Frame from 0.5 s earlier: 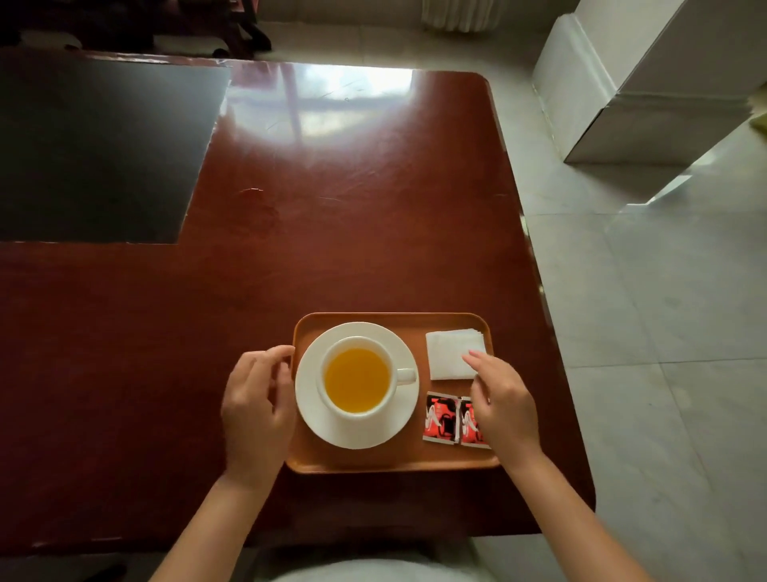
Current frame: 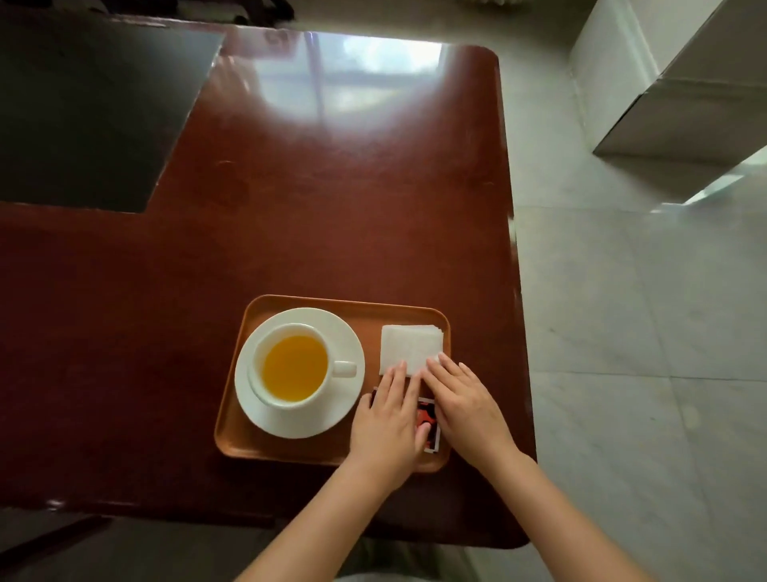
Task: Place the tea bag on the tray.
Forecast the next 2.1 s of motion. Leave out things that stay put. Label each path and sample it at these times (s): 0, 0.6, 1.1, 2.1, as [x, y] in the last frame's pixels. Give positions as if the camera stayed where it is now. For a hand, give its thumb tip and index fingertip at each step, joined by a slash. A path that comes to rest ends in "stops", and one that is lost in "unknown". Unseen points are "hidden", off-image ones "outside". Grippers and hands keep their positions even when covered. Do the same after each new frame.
red and black tea bag packet: [425, 425] [425, 425] [420, 422] [420, 409]
left hand: [431, 414]/[418, 361] [424, 410]/[408, 362] [397, 488]/[393, 430] [406, 465]/[394, 411]
right hand: [433, 398]/[423, 362] [430, 400]/[417, 366] [421, 450]/[419, 420] [422, 435]/[419, 406]

